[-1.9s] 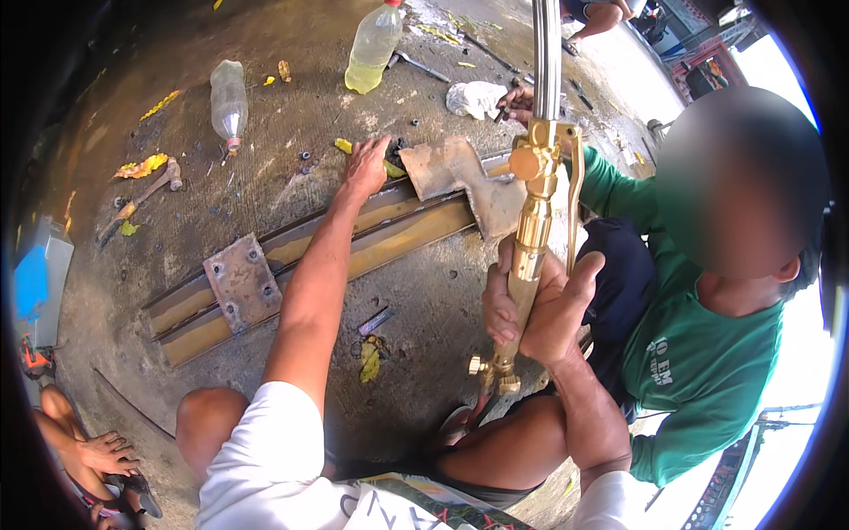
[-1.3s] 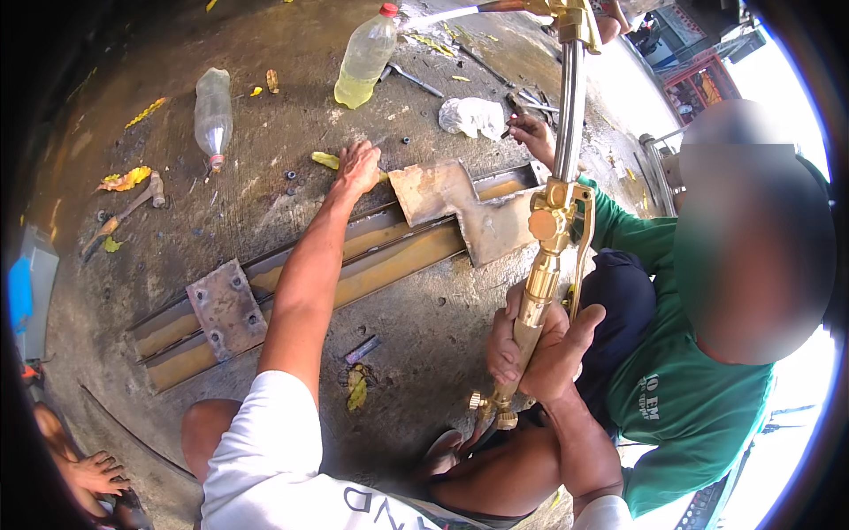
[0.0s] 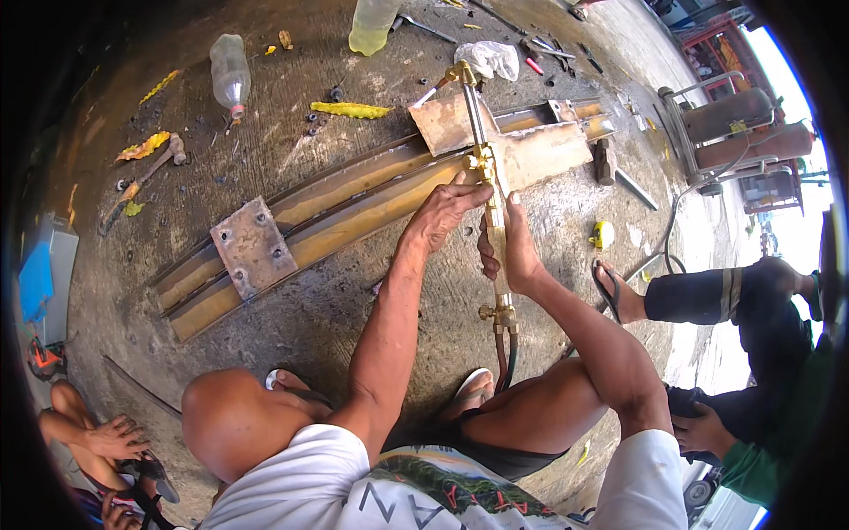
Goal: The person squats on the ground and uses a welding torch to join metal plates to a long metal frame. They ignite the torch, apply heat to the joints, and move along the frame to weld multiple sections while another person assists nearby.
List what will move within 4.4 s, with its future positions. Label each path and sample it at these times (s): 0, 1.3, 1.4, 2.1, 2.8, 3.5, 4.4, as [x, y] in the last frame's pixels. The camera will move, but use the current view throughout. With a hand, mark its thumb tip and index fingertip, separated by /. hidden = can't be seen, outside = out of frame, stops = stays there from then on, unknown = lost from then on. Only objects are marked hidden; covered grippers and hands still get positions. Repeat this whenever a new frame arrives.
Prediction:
right hand: [514, 195]/[485, 232] [501, 186]/[476, 228] stops

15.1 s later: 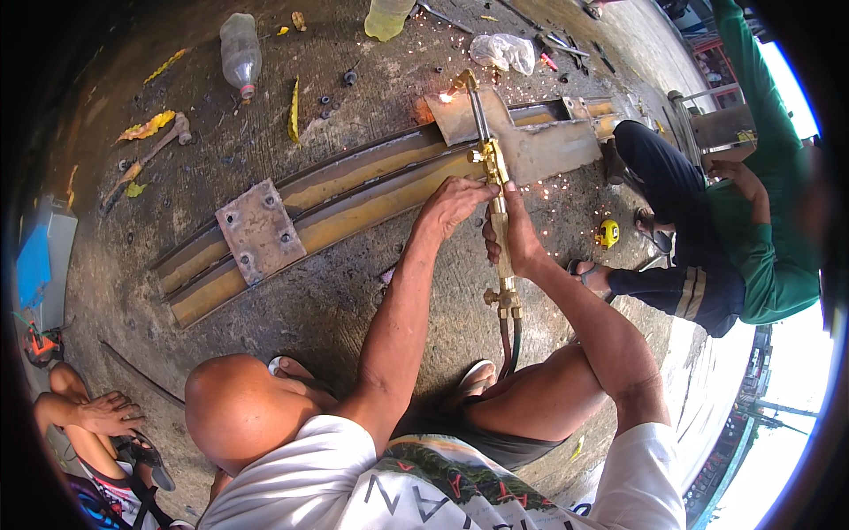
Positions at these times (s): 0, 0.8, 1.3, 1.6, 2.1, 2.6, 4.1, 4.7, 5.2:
brass cutting torch: [496, 183] [526, 163] [549, 160] [539, 155] [511, 166] [496, 181] [493, 179] [591, 157] [612, 177]
left hand: [497, 188]/[492, 197] [530, 177]/[528, 179] [549, 174]/[542, 181] [535, 169]/[533, 176] [513, 180]/[507, 192] [497, 190]/[487, 198] [496, 188]/[486, 198] [539, 263]/[540, 253] [571, 236]/[562, 189]
right hand: [514, 181]/[492, 220] [546, 177]/[513, 204] [564, 174]/[531, 194] [554, 169]/[520, 191] [531, 182]/[503, 213] [513, 188]/[487, 224] [514, 185]/[488, 221] [639, 162]/[572, 171] [651, 183]/[592, 188]

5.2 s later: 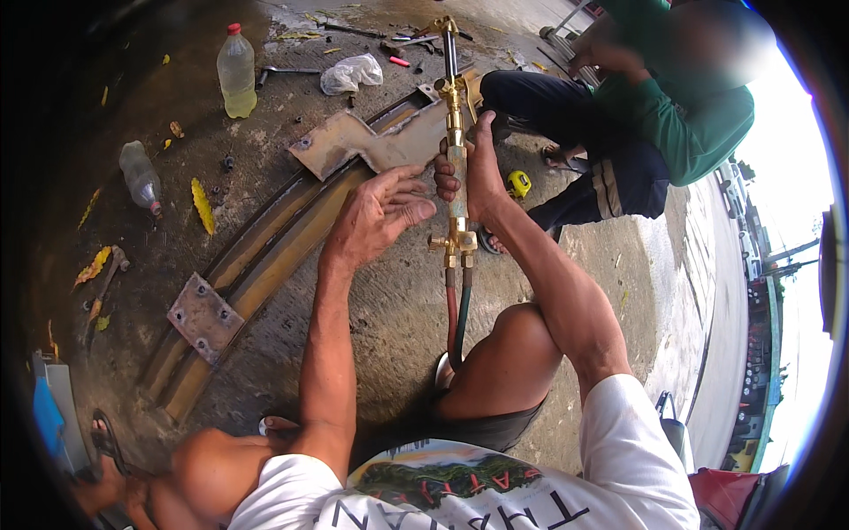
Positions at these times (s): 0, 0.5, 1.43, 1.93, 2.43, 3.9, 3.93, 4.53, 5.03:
brass cutting torch: [455, 130] [431, 134] [448, 130] [453, 125] [447, 139] [398, 149] [397, 148] [408, 126] [425, 124]
small dark lighter: [315, 306] [315, 306] [315, 306] [315, 306] hidden hidden hidden [285, 83] [297, 5]
left hand: [429, 202]/[412, 167] [428, 94]/[410, 103] [438, 101]/[420, 96] [442, 91]/[418, 93] [440, 78]/[420, 104] [332, 303]/[327, 297] [331, 305]/[326, 297] [292, 105]/[285, 107] [330, 7]/[305, 45]
right hand: [495, 113]/[444, 150] [480, 128]/[431, 176] [490, 127]/[442, 166] [485, 128]/[448, 168] [479, 125]/[437, 171] [425, 128]/[397, 172] [424, 128]/[395, 171] [458, 122]/[406, 179] [477, 128]/[423, 184]

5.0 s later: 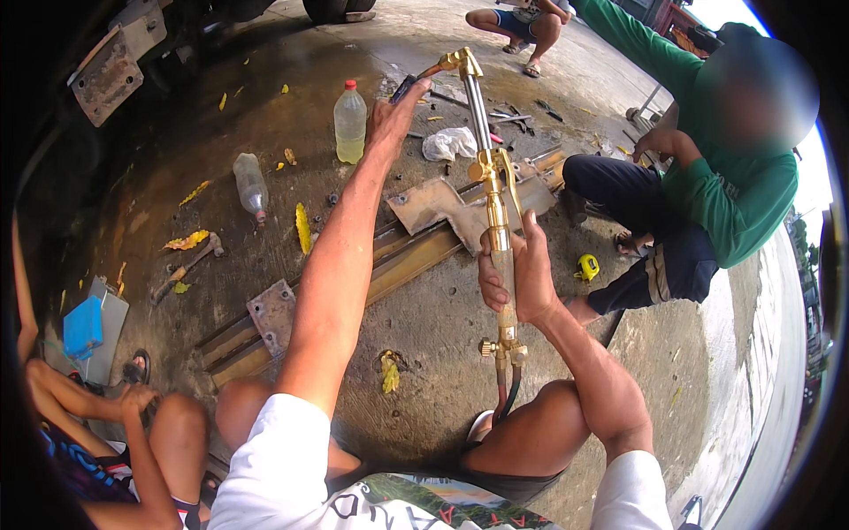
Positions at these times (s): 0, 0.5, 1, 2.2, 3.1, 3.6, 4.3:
brass cutting torch: [495, 201] [508, 189] [515, 218] [484, 199] [431, 241] [492, 229] [429, 223]
small dark lighter: [402, 89] [433, 173] [467, 106] [446, 165] [361, 155] [435, 258] [401, 315]
left hand: [430, 88]/[410, 116] [438, 159]/[419, 185] [451, 102]/[418, 129] [476, 171]/[465, 162] [387, 161]/[365, 178] [459, 276]/[436, 286] [425, 321]/[425, 332]
right hand: [536, 209]/[487, 250] [541, 188]/[496, 221] [543, 227]/[503, 257] [516, 187]/[478, 223] [472, 255]/[424, 286] [530, 252]/[474, 268] [463, 225]/[423, 256]

